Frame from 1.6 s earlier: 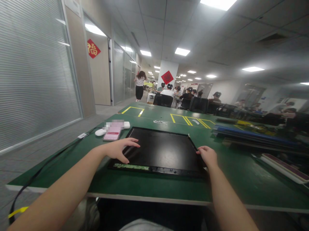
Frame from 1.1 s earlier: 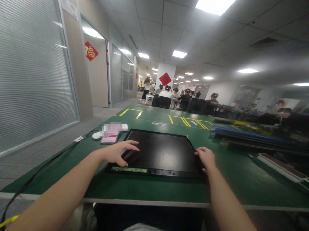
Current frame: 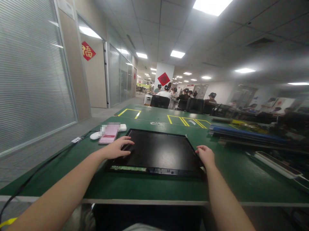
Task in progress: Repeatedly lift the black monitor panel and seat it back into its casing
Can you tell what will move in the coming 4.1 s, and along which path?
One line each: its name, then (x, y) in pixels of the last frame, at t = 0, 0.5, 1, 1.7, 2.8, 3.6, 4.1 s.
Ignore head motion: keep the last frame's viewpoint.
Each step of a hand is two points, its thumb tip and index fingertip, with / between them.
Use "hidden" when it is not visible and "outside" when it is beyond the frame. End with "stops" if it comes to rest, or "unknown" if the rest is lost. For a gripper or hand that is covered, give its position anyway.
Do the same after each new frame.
left hand: (129, 153)/(133, 145) (126, 146)/(130, 142) (122, 146)/(129, 142) (123, 147)/(128, 140) (127, 141)/(126, 134) (127, 144)/(127, 141) (129, 145)/(127, 144)
right hand: (199, 150)/(196, 148) (198, 151)/(195, 149) (196, 152)/(192, 150) stops

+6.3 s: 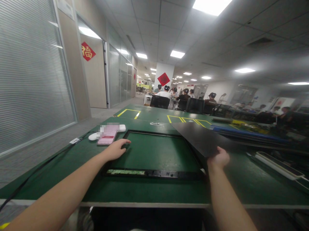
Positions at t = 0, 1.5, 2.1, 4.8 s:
black monitor panel: (203, 137) (202, 140) (201, 139) (168, 140)
left hand: (124, 149)/(131, 143) (120, 150)/(131, 148) (121, 151)/(131, 149) (127, 136)/(129, 135)
right hand: (217, 147)/(220, 149) (210, 149)/(212, 149) (207, 148)/(209, 148) unknown

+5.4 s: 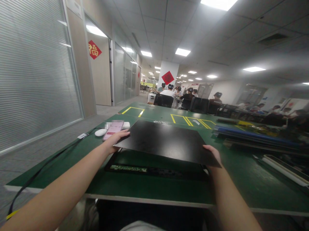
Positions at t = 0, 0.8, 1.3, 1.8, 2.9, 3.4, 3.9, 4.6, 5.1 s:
black monitor panel: (167, 141) (157, 137) (157, 138) (156, 138) (157, 142) (157, 144) (157, 144) (158, 145) (159, 146)
left hand: (132, 134)/(134, 130) (127, 131)/(130, 126) (127, 131)/(130, 126) (125, 132)/(127, 129) (128, 136)/(127, 133) (127, 137)/(127, 135) (128, 137)/(128, 135) (130, 139)/(129, 138) (133, 139)/(128, 139)

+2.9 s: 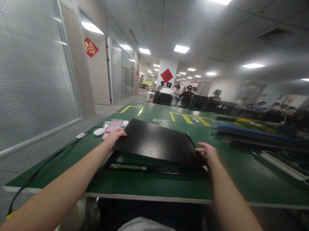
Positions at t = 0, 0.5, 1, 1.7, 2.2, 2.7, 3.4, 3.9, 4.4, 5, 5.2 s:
black monitor panel: (156, 140) (156, 142) (156, 142) (158, 143) (158, 144) (158, 144) (158, 145) (158, 145) (158, 144) (158, 146) (159, 147)
left hand: (127, 135)/(126, 132) (127, 135)/(126, 134) (127, 136)/(127, 133) (129, 138)/(128, 137) (132, 138)/(128, 137) (133, 138)/(129, 137) (134, 139)/(131, 135) (132, 137)/(130, 134) (130, 137)/(130, 133) (130, 140)/(129, 139) (129, 142)/(128, 142)
right hand: (201, 144)/(198, 143) (201, 144)/(198, 144) (200, 144)/(198, 144) (198, 145)/(196, 147) stops

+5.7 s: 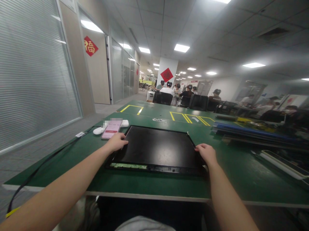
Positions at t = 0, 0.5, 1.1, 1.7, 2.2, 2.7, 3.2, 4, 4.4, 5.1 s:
left hand: (128, 142)/(126, 142) (128, 143)/(127, 143) (128, 143)/(127, 143) (131, 145)/(132, 137) (128, 161)/(138, 146) (122, 165)/(138, 146) (124, 162)/(139, 146) (124, 141)/(129, 141) (121, 143)/(129, 141) (121, 143)/(128, 140)
right hand: (198, 147)/(195, 148) (198, 147)/(195, 148) (198, 147)/(196, 148) (198, 147)/(195, 148) (192, 151)/(187, 145) (191, 151)/(187, 146) (192, 151)/(187, 147) (197, 151)/(192, 148) (198, 152)/(192, 148) (198, 153)/(193, 148)

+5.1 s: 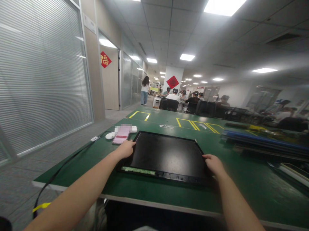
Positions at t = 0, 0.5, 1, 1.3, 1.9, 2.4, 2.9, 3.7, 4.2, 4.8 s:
black monitor panel: (167, 153) (167, 152) (167, 150) (167, 150) (167, 150) (167, 149) (167, 149) (167, 149) (167, 145) (171, 139)
left hand: (130, 148)/(137, 145) (133, 147)/(138, 142) (136, 143)/(138, 135) (140, 143)/(136, 136) (140, 144)/(141, 138) (140, 143)/(141, 137) (141, 144)/(141, 137) (141, 143)/(141, 136) (142, 139)/(143, 130) (137, 131)/(138, 126)
right hand: (208, 162)/(201, 157) (207, 162)/(202, 157) (208, 162)/(203, 157) (208, 162)/(203, 157) (208, 162)/(202, 157) (208, 162)/(202, 157) (208, 162)/(202, 157) (208, 162)/(202, 157) (206, 155)/(203, 154) (213, 147)/(209, 143)

